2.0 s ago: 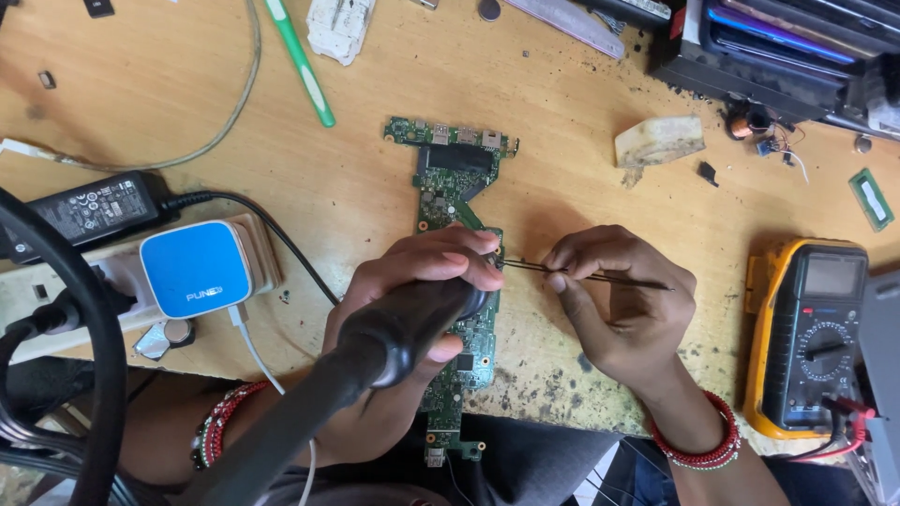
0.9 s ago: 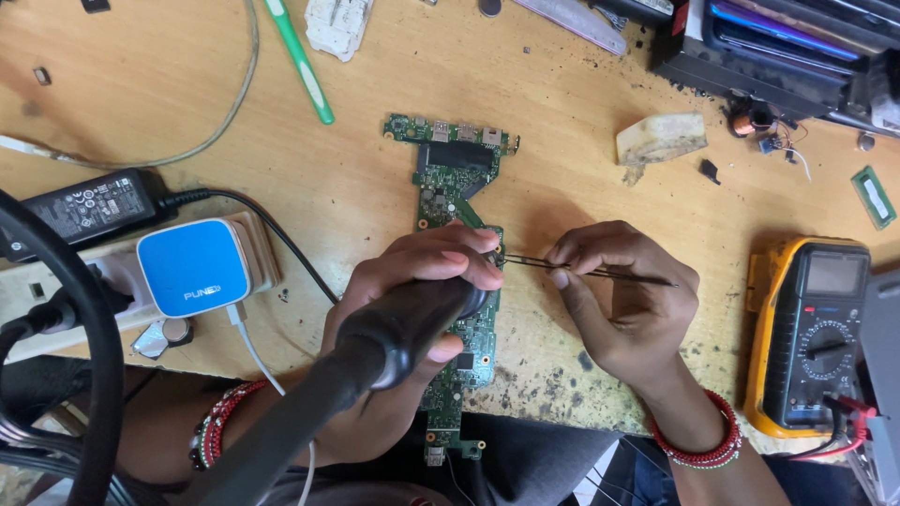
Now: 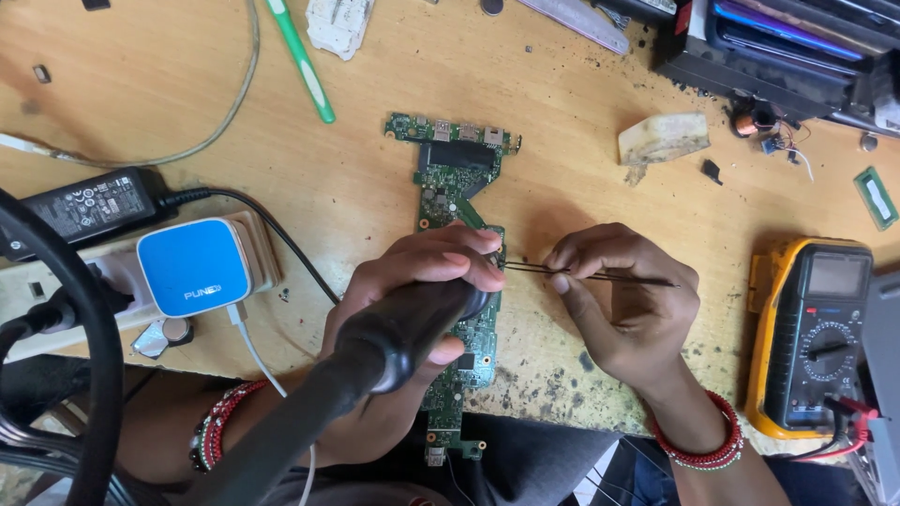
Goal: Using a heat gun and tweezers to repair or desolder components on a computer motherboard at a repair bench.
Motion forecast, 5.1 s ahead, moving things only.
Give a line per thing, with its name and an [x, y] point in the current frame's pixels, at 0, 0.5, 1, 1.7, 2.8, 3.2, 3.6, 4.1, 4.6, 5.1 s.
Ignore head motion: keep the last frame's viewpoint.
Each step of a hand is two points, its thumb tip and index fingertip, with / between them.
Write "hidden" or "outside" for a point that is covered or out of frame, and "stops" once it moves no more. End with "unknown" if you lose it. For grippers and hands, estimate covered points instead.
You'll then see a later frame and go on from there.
thin dark metal tweezers: [586, 274] [586, 275] [587, 275] [592, 268] [590, 271] [601, 263] [602, 265] [588, 271] stops
right hand: [555, 274]/[569, 272] [553, 273]/[567, 273] [553, 274]/[567, 273] [560, 266]/[575, 265] [558, 269]/[575, 269] [571, 257]/[583, 260] [570, 261]/[589, 261] [555, 270]/[569, 269] stops

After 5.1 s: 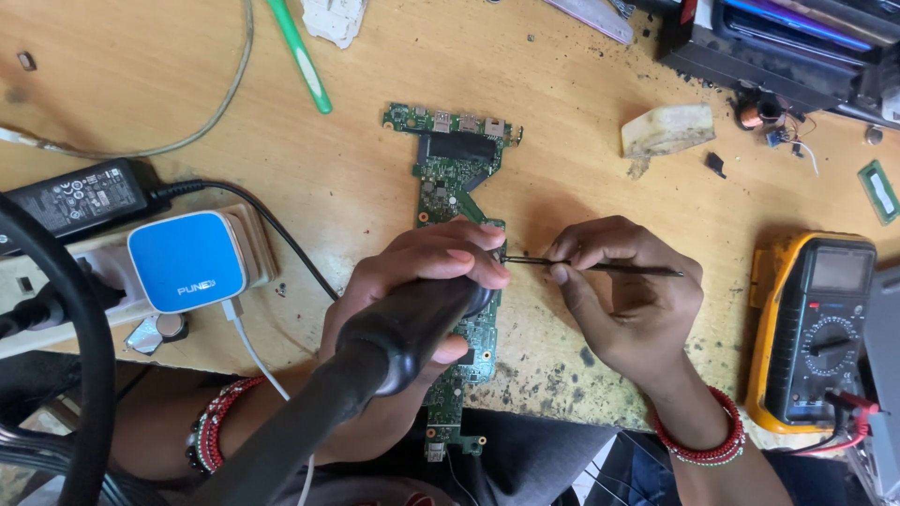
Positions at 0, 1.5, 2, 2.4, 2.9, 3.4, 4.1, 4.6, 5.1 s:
right hand: [555, 265]/[570, 263] [560, 261]/[578, 257] [560, 257]/[582, 256] [561, 258]/[583, 256] [567, 260]/[589, 260] [563, 263]/[583, 261] [557, 263]/[579, 262] [555, 264]/[574, 264] [554, 265]/[572, 265]

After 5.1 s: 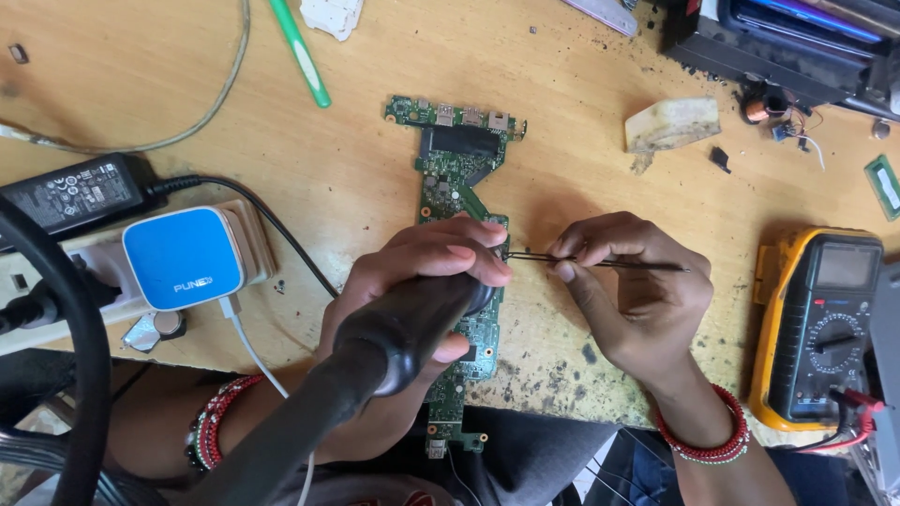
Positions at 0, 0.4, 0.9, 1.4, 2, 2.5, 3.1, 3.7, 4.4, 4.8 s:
thin dark metal tweezers: [595, 261] [595, 261] [597, 261] [598, 261] [599, 261] [595, 261] [596, 260] [596, 260] [611, 247] [611, 247]
right hand: [557, 261]/[576, 261] [558, 262]/[575, 261] [557, 259]/[577, 258] [560, 260]/[579, 258] [560, 261]/[580, 260] [559, 262]/[579, 259] [557, 263]/[578, 259] [558, 262]/[580, 259] [574, 243]/[594, 245] [576, 242]/[597, 244]

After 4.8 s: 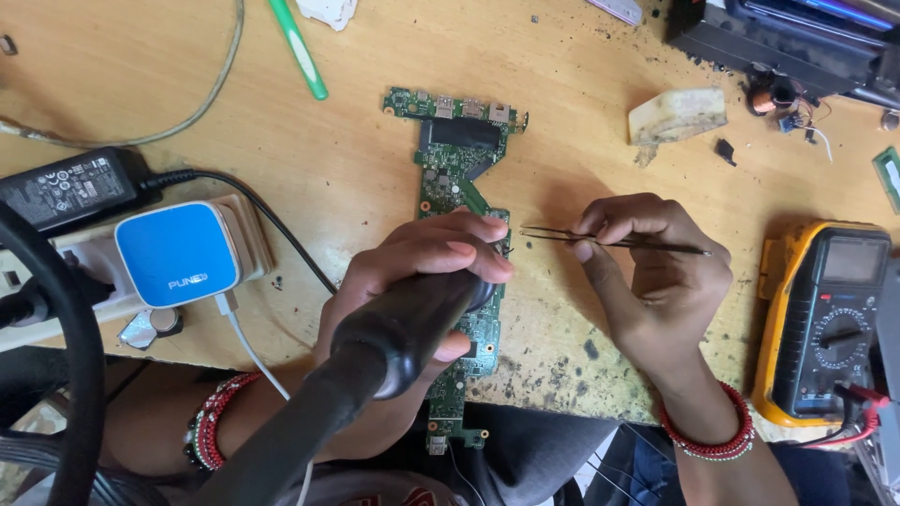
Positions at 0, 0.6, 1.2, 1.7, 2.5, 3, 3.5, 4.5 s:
thin dark metal tweezers: [615, 242] [614, 245] [601, 253] stops
right hand: [579, 236]/[600, 238] [579, 241]/[598, 241] [562, 255]/[583, 250] stops

